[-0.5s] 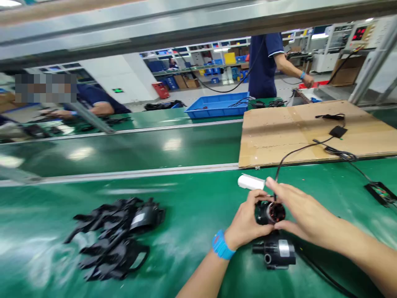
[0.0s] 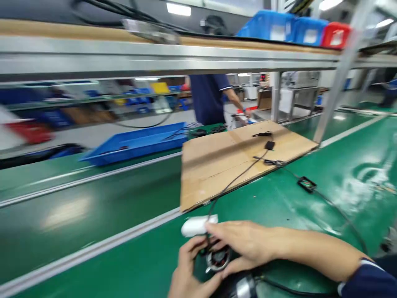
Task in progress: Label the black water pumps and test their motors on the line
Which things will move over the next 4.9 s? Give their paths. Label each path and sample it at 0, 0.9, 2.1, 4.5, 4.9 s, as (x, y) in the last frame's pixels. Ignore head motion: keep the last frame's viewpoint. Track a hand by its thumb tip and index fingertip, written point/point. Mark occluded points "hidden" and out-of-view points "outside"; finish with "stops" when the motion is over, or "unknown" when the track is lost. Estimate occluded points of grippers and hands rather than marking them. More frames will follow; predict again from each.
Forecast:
black water pump housing: (214, 258) (210, 263) (228, 258) hidden hidden
black water pump with cable: (241, 288) (241, 288) outside hidden hidden
left hand: (219, 268)/(200, 242) (225, 266)/(218, 243) outside/(227, 274) outside outside
right hand: (219, 295)/(205, 230) (285, 167)/(282, 160) (333, 190)/(323, 186) unknown

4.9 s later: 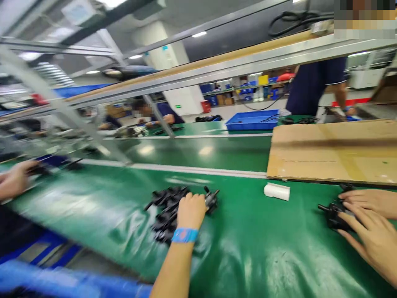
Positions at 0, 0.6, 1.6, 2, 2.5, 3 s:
black water pump housing: (210, 200) (277, 230) (286, 226) (286, 222) (313, 229) (307, 228)
motor stator with cable: hidden hidden (301, 146) (303, 184) (327, 228) (322, 228)
left hand: (205, 203)/(206, 202) (274, 223)/(283, 222) (293, 239)/(288, 219) (295, 241)/(280, 206) (333, 247)/(311, 211) (333, 252)/(306, 208)

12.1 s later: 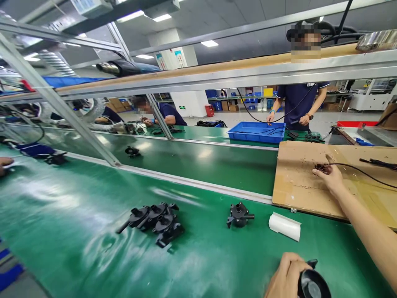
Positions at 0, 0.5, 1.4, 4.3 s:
motor stator with cable: (323, 169) outside outside hidden
right hand: (313, 167)/(323, 157) outside/(350, 285) outside outside

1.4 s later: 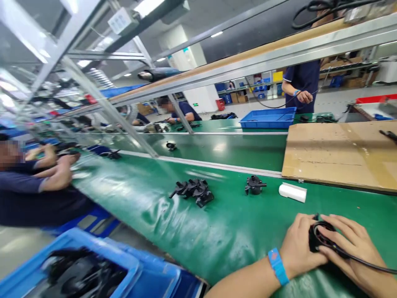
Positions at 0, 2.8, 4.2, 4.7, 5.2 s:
black water pump housing: (318, 237) hidden (342, 247) (334, 251) (318, 258)
black water pump housing: (254, 185) (254, 185) (254, 185) (259, 185) (309, 229)
right hand: (323, 249)/(317, 231) outside unknown

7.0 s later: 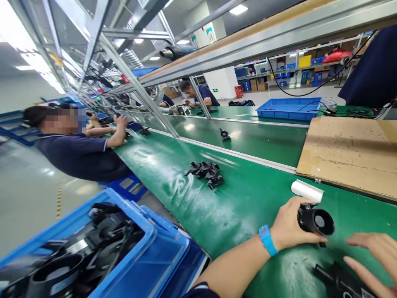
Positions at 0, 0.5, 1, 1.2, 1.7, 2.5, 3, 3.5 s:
black water pump housing: (315, 220) (311, 217) (297, 231) (296, 225) (310, 231) (312, 212) (322, 227) (334, 225)
motor stator with cable: hidden hidden hidden hidden (350, 142) (342, 187) (338, 227) (340, 224)
left hand: (329, 247)/(314, 206) (327, 242)/(309, 207) (302, 242)/(292, 218) (301, 235)/(298, 215) (315, 250)/(314, 225) (325, 231)/(309, 206) (342, 245)/(324, 218) (355, 246)/(338, 217)

